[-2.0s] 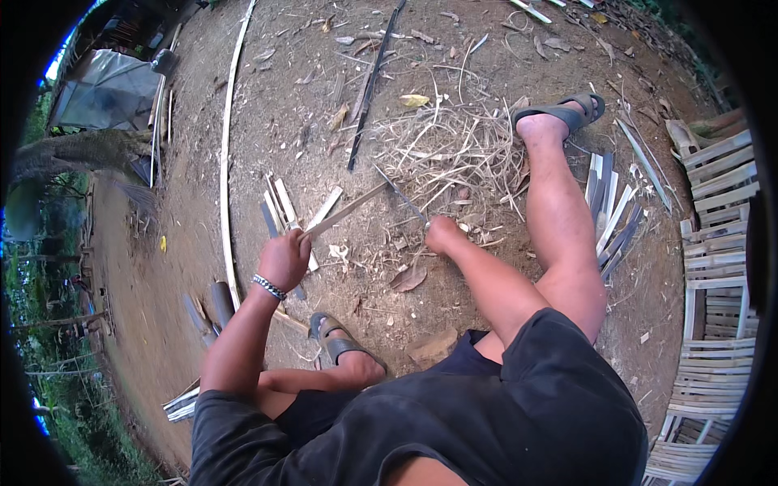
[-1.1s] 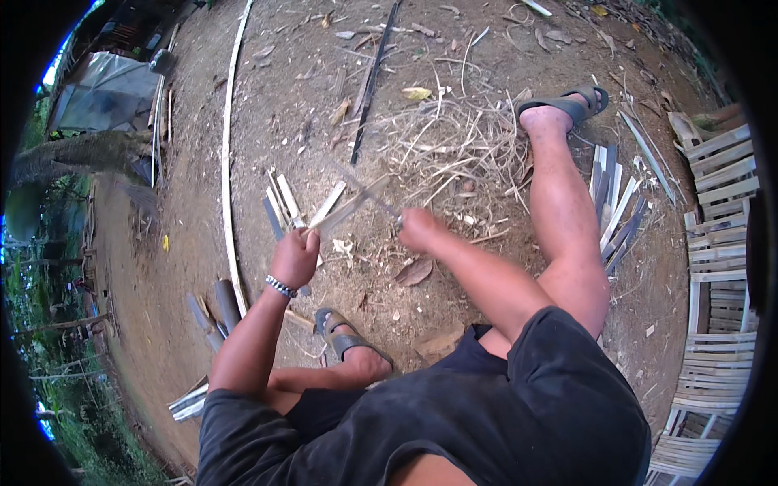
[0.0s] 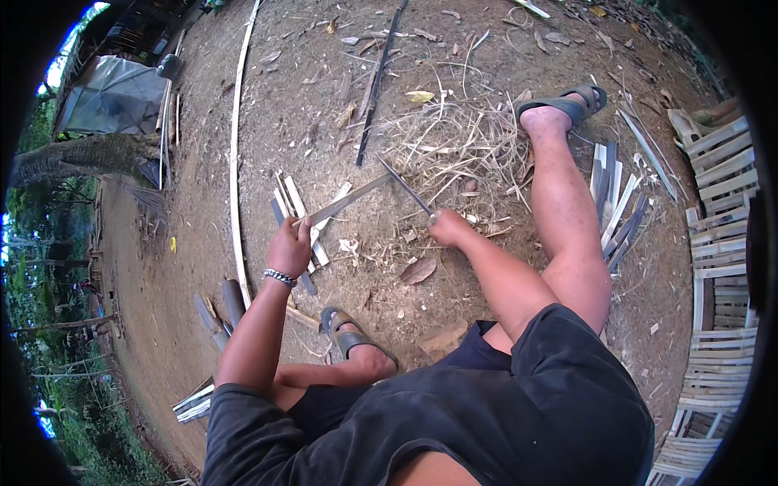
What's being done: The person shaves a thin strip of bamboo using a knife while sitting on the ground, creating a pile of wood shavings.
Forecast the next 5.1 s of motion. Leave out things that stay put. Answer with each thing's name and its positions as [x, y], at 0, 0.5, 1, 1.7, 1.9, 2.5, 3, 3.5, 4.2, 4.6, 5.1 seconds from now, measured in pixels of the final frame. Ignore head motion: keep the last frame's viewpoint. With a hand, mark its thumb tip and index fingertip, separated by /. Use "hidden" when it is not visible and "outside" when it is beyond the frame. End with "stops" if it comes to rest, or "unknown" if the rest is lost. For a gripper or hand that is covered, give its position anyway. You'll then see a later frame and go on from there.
long knife with wooden handle: [413, 196] [381, 199] [385, 203] [350, 225] [369, 215] [398, 205] [385, 205] [419, 194] [344, 219] [363, 210] [418, 198]
thin bamboo strip with dark back: [340, 202] [348, 209] [358, 212] [355, 221] [357, 216] [359, 215] [350, 214] [346, 215] [341, 219] [339, 212] [335, 206]
left hand: [308, 221]/[300, 225] [328, 231]/[325, 224] [334, 237]/[326, 239] [325, 252]/[321, 249] [327, 248]/[327, 242] [327, 248]/[326, 241] [323, 242]/[320, 239] [319, 240]/[313, 239] [319, 237]/[311, 240] [316, 231]/[310, 232] [302, 224]/[297, 228]
right hand: [428, 227]/[436, 227] [408, 239]/[406, 231] [416, 236]/[409, 228] [401, 252]/[392, 246] [409, 244]/[401, 239] [432, 236]/[424, 231] [428, 235]/[424, 229] [443, 225]/[445, 221] [386, 247]/[379, 240] [406, 240]/[397, 232] [443, 228]/[445, 226]

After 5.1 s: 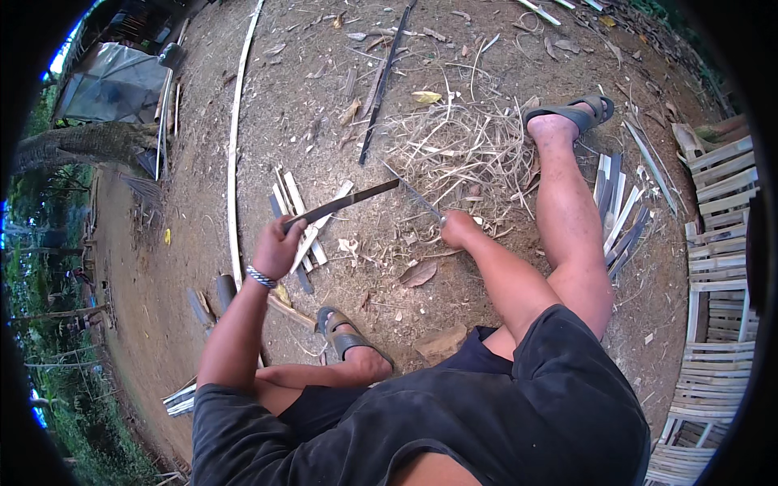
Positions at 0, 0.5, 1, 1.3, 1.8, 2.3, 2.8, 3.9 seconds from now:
long knife with wooden handle: [421, 199] [434, 141] [483, 116] [433, 137] [420, 194] [353, 230] [380, 232] [430, 215]
thin bamboo strip with dark back: [338, 204] [314, 207] [353, 134] [376, 165] [356, 220] [363, 233] stops
left hand: [303, 221]/[297, 225] [229, 239]/[239, 250] [330, 167]/[344, 166] [383, 190]/[389, 190] [343, 250]/[349, 252] [335, 253]/[332, 260] [341, 254]/[337, 262] [334, 252]/[339, 261]
right hand: [445, 231]/[447, 228] [430, 166]/[429, 174] [442, 164]/[448, 163] [412, 204]/[419, 207] [427, 229]/[432, 224] [397, 267]/[399, 259] [414, 260]/[409, 255] [452, 253]/[454, 246]

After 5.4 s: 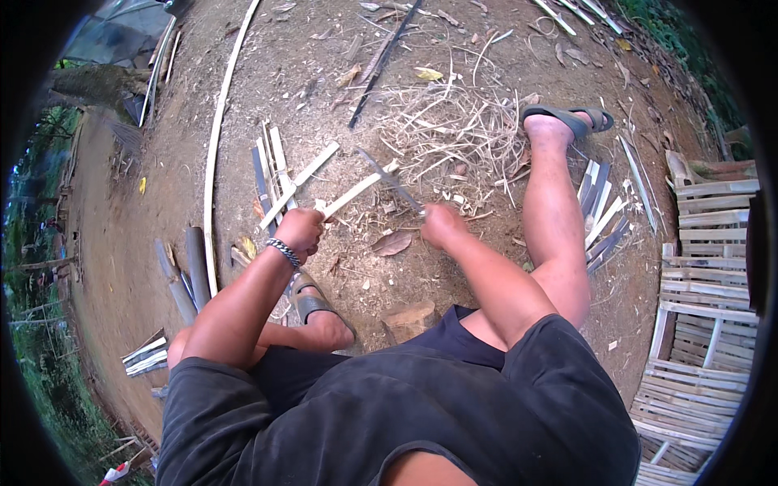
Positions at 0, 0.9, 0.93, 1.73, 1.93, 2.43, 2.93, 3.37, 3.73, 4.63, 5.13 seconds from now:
long knife with wooden handle: [396, 187] [418, 185] [411, 181] [416, 174] [367, 184] [355, 190] [404, 182] [418, 176] [370, 186] [393, 173] [340, 189]
thin bamboo strip with dark back: [354, 192] [354, 190] [352, 191] [355, 183] [347, 186] [345, 187] [354, 185] [350, 183] [344, 194] [344, 187] [333, 194]
left hand: [321, 218]/[331, 223] [324, 218]/[322, 214] [323, 218]/[321, 214] [320, 207]/[309, 218] [313, 207]/[304, 218] [313, 207]/[305, 216] [318, 208]/[313, 214] [313, 208]/[304, 219] [313, 219]/[318, 217] [313, 210]/[323, 207] [304, 215]/[314, 210]
right hand: [430, 228]/[426, 216] [432, 220]/[436, 214] [429, 221]/[432, 214] [432, 215]/[426, 206] [411, 222]/[405, 215] [406, 221]/[399, 212] [430, 214]/[423, 205] [442, 212]/[442, 204] [401, 224]/[399, 219] [411, 211]/[405, 209] [393, 222]/[382, 216]

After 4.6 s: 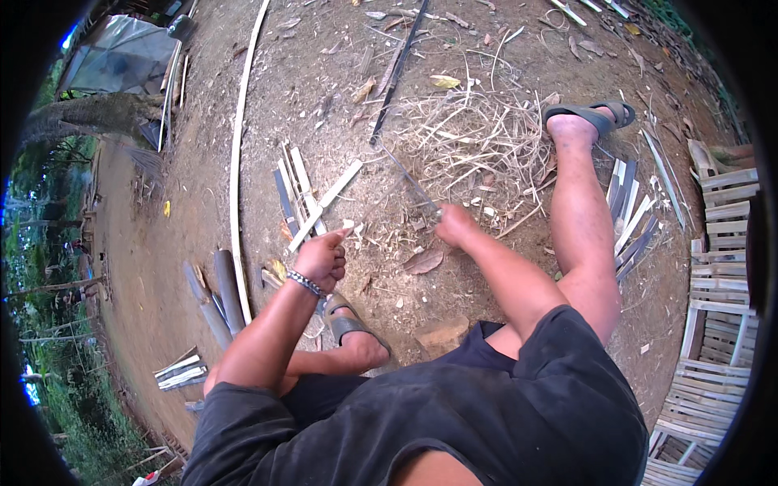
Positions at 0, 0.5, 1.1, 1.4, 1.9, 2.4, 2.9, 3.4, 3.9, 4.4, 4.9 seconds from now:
long knife with wooden handle: [417, 190] [364, 209] [422, 183] [429, 181] [411, 191] [412, 191] [363, 219] [407, 206] [427, 188] [354, 222] [425, 193]
thin bamboo strip with dark back: [368, 209] [359, 217] [363, 207] [385, 203] [384, 201] [368, 207] [360, 207] [364, 205] [365, 205] [368, 219] [349, 189]
left hand: [339, 235]/[349, 231] [330, 240]/[340, 234] [339, 238]/[349, 232] [365, 237]/[364, 248] [361, 231]/[360, 240] [354, 233]/[348, 241] [340, 238]/[348, 243] [341, 237]/[352, 240] [336, 239]/[345, 246] [352, 249]/[345, 265] [310, 233]/[327, 236]
right hand: [438, 227]/[432, 225] [421, 239]/[410, 233] [447, 218]/[451, 215] [445, 217]/[449, 212] [437, 226]/[434, 215] [442, 229]/[443, 221] [419, 246]/[409, 234] [437, 230]/[434, 222] [453, 226]/[454, 222] [409, 249]/[404, 240] [444, 229]/[446, 225]

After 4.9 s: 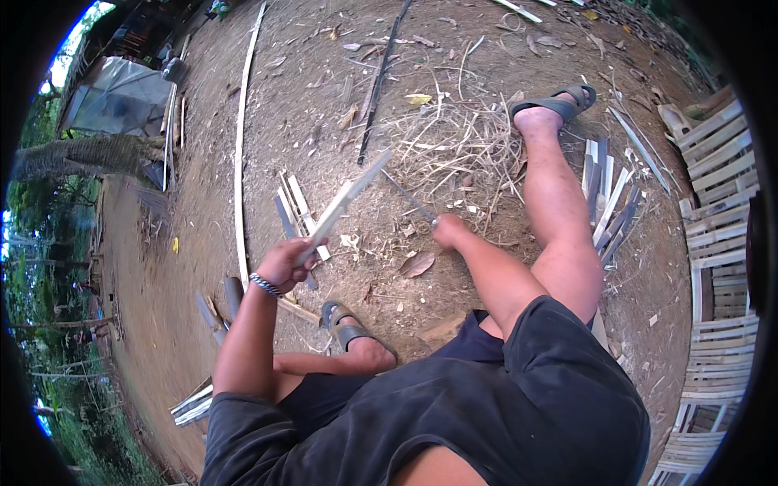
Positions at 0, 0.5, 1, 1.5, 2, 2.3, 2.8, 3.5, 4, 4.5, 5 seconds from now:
long knife with wooden handle: [415, 203] [406, 210] [403, 206] [421, 223] [436, 222] [446, 223] [447, 233] [434, 235] [372, 237] [355, 230] [399, 226]
thin bamboo strip with dark back: [343, 204] [461, 197] [641, 233] stops
pale bamboo strip with node: [328, 209] [328, 209] [328, 209] [328, 209] [328, 209] [321, 228] [325, 237] [353, 235] [349, 229] [346, 225] [378, 237]
left hand: [309, 241]/[325, 244] [454, 238]/[459, 252] [512, 261]/[508, 243] [238, 227]/[235, 233] [294, 284]/[288, 281] [300, 269]/[292, 267] [306, 281]/[302, 278] [350, 271]/[357, 273] [367, 276]/[367, 278] [374, 272]/[377, 275] [299, 246]/[319, 243]
right hand: [435, 234]/[437, 231] [418, 258]/[422, 255] [434, 263]/[433, 255] [444, 256]/[446, 254] [454, 260]/[460, 258] [468, 265]/[472, 264] [457, 279]/[462, 277] [435, 271]/[439, 271] [376, 284]/[384, 281] [366, 279]/[371, 275] [412, 275]/[416, 271]

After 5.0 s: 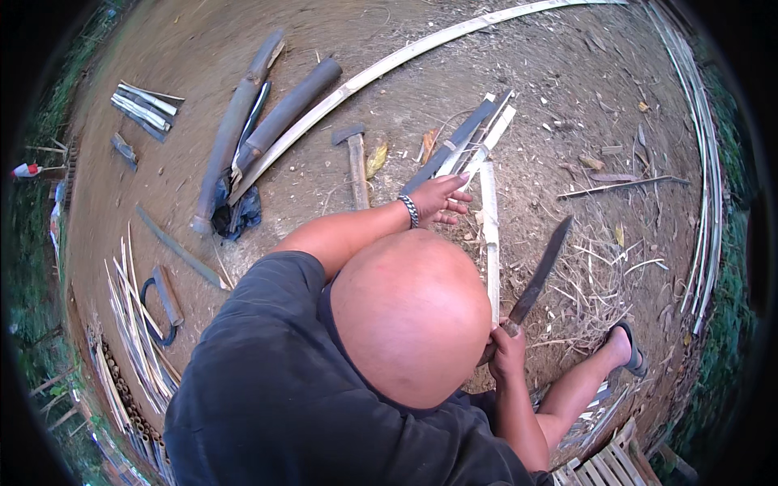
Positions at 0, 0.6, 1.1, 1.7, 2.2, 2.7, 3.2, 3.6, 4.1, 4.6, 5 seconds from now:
long knife with wooden handle: [532, 289] [555, 299] [609, 290] [562, 234] [553, 217] [552, 227] [550, 244] [542, 208] [544, 223] [535, 261] [527, 268]
pale bamboo strip with node: [491, 243] [505, 252] [554, 219] [563, 242] [561, 258] [562, 252] [560, 258] [563, 259] [565, 257] [565, 251] [558, 225]
left hand: [466, 175]/[465, 185] [505, 189]/[492, 194] [561, 188]/[541, 196] [568, 226]/[537, 222] [559, 252]/[532, 242] [560, 240]/[534, 232] [561, 252]/[532, 246] [562, 254]/[536, 247] [563, 253]/[537, 248] [557, 238]/[530, 233] [543, 190]/[527, 207]
right hand: [491, 322]/[495, 322] [523, 326]/[524, 324] [559, 306]/[562, 304] [521, 284]/[528, 276] [515, 281]/[522, 269] [520, 277]/[521, 271] [517, 285]/[521, 275] [507, 287]/[509, 278] [509, 285]/[510, 273] [508, 289]/[507, 286] [498, 299]/[496, 303]

